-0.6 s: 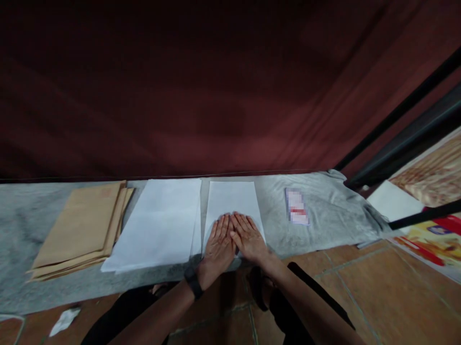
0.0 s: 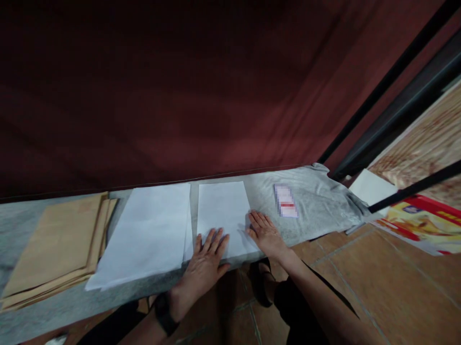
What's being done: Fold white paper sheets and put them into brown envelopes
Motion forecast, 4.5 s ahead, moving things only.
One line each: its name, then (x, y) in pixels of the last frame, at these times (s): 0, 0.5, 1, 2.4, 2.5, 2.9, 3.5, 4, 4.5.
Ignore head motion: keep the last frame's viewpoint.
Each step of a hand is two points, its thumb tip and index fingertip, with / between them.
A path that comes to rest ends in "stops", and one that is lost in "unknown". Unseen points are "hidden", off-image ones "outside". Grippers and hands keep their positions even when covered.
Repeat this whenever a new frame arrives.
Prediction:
white paper sheet: (225, 218) (224, 219) (222, 217) (219, 210) stops
left hand: (224, 262)/(227, 239) (212, 256)/(224, 246) (202, 244)/(209, 228) (197, 219)/(199, 211) (207, 218)/(210, 206) (217, 220)/(217, 204) (213, 217)/(211, 202) (213, 212)/(210, 199) (209, 215)/(206, 201)
right hand: (246, 233)/(246, 217) (252, 259)/(240, 234) (253, 224)/(249, 228) (237, 207)/(237, 196) (228, 207)/(226, 197) (217, 214)/(218, 203) (238, 206)/(241, 195) (221, 210)/(224, 198) (240, 207)/(243, 196)

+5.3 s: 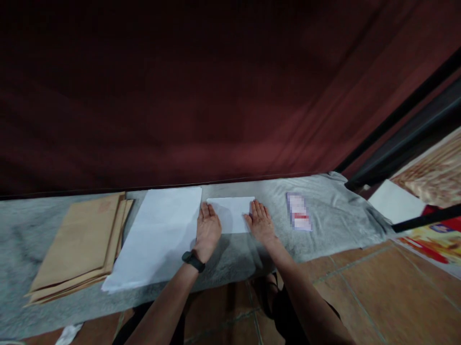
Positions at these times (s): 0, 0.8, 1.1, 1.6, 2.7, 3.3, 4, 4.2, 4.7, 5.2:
white paper sheet: (231, 215) (236, 208) (246, 205) (238, 223) stops
left hand: (215, 217)/(210, 205) (213, 205)/(215, 201) (226, 218)/(217, 205) (216, 224)/(213, 199) (230, 234)/(225, 218) (238, 251)/(237, 232) (238, 234)/(239, 218) (236, 228)/(236, 213) (222, 226)/(217, 212) (233, 240)/(232, 223)
right hand: (246, 216)/(252, 203) (237, 221)/(233, 207) (262, 207)/(253, 202) (268, 213)/(269, 204) (255, 226)/(258, 213) (244, 247)/(244, 229) (247, 222)/(244, 212) (238, 220)/(237, 210) (258, 220)/(263, 208) (241, 238)/(243, 221)

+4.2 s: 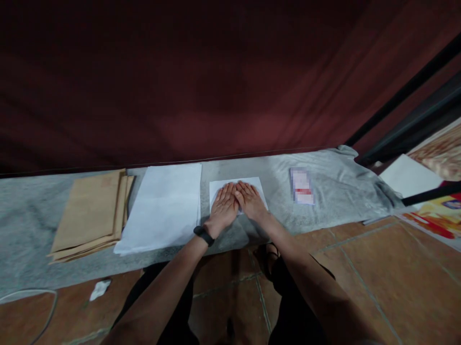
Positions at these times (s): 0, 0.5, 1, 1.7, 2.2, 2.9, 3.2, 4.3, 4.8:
left hand: (236, 201)/(236, 188) (222, 200)/(217, 187) (233, 213)/(232, 197) (223, 214)/(219, 198) (233, 219)/(230, 202) (238, 205)/(240, 191) (234, 201)/(236, 187) (223, 202)/(218, 188) (232, 214)/(230, 198)
right hand: (238, 194)/(236, 185) (258, 194)/(263, 183) (241, 211)/(243, 195) (264, 207)/(266, 192) (251, 214)/(253, 198) (239, 200)/(239, 188) (235, 198)/(234, 186) (257, 196)/(261, 184) (244, 214)/(246, 197)

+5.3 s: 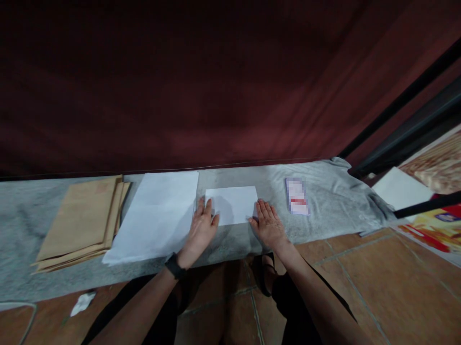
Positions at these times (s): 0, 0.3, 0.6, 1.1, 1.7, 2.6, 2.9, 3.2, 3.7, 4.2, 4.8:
white paper sheet: (232, 205) (232, 206) (231, 205) (237, 203) (248, 192) (243, 204) (242, 207) (242, 207) (241, 210) stops
left hand: (215, 215)/(209, 202) (212, 212)/(204, 199) (216, 215)/(214, 208) (218, 209)/(213, 200) (229, 208)/(211, 190) (247, 233)/(249, 220) (239, 233)/(247, 223) (237, 234)/(245, 228) (228, 234)/(235, 233) (242, 219)/(236, 202) (225, 215)/(220, 201)
right hand: (251, 220)/(257, 204) (251, 219)/(257, 204) (252, 219)/(254, 204) (241, 223)/(237, 206) (257, 202)/(258, 200) (266, 209)/(271, 203) (266, 208)/(270, 198) (244, 216)/(240, 205) (244, 213)/(245, 201) (239, 215)/(238, 201) (257, 211)/(261, 199)

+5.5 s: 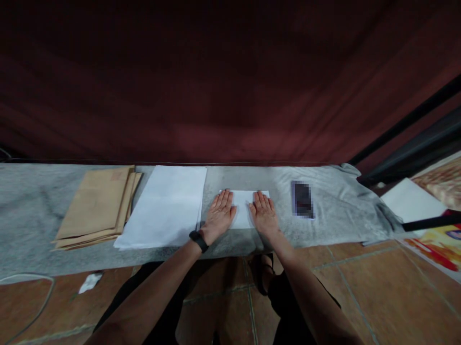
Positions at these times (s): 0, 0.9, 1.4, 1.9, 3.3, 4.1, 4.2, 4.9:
left hand: (234, 209)/(232, 195) (243, 222)/(244, 207) (227, 220)/(227, 204) (238, 227)/(240, 211) (228, 200)/(228, 189) (223, 199)/(223, 200) (222, 199)/(223, 201) (218, 210)/(216, 209)
right hand: (251, 206)/(256, 194) (248, 222)/(248, 208) (263, 221)/(266, 207) (245, 226)/(247, 211) (256, 208)/(262, 196) (249, 216)/(251, 202) (248, 218)/(250, 203) (256, 228)/(245, 210)

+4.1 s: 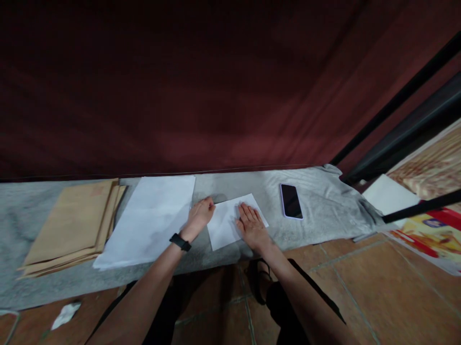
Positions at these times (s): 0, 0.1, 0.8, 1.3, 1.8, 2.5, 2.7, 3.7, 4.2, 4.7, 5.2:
white paper sheet: (235, 220) (234, 221) (227, 210) (229, 212) (236, 211) (236, 214) (236, 213) (233, 214) (224, 202) (231, 215) (224, 214)
left hand: (212, 207)/(213, 207) (211, 207)/(212, 208) (208, 218)/(205, 217) (206, 226)/(212, 217) (215, 214)/(216, 218) (236, 225)/(239, 210) (232, 223)/(235, 209) (238, 230)/(236, 213) (222, 207)/(228, 205) (211, 223)/(217, 208) (226, 223)/(229, 208)
right hand: (239, 221)/(241, 207) (238, 223)/(240, 209) (247, 233)/(235, 216) (245, 227)/(236, 224) (252, 222)/(256, 209) (233, 221)/(235, 206) (234, 223)/(239, 209) (249, 213)/(249, 208) (245, 208)/(244, 203) (247, 214)/(249, 201) (227, 219)/(229, 204)

